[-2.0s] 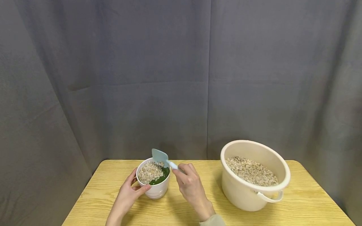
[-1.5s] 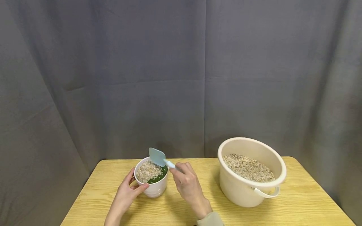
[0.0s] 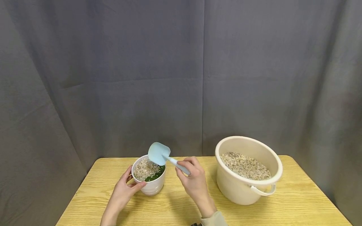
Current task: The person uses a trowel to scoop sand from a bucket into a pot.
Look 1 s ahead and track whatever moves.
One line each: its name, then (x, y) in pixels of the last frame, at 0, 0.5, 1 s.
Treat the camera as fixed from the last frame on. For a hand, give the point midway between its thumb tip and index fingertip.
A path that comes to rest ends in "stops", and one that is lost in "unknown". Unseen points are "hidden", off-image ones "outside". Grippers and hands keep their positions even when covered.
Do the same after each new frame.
light blue trowel: (169, 159) (176, 157) hidden
right hand: (178, 162) (186, 160) unknown

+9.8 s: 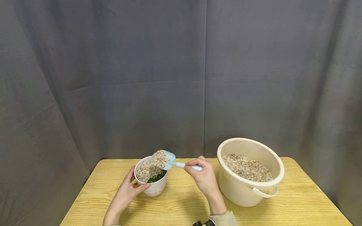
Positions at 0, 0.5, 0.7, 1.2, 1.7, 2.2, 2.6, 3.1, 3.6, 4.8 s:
light blue trowel: (174, 164) (164, 168) (162, 170) (163, 168) (163, 170) (163, 168) (165, 168) (168, 165) (168, 163) hidden
right hand: (186, 163) (174, 168) (172, 169) (173, 170) (175, 169) (175, 169) (176, 168) (178, 166) (179, 164) unknown

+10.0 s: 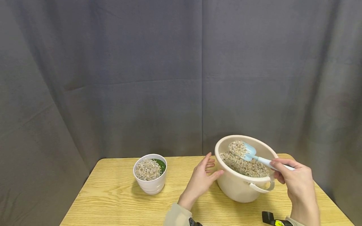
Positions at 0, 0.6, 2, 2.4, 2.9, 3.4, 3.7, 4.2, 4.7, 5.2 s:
light blue trowel: (257, 158) (249, 156) (193, 159) (181, 162) (171, 165) (166, 165) (165, 164) (165, 161) stops
left hand: (215, 158) (187, 163) (134, 163) (138, 166) (143, 168) stops
right hand: (266, 159) (257, 157) (205, 157) (193, 159) (183, 163) (175, 165) stops

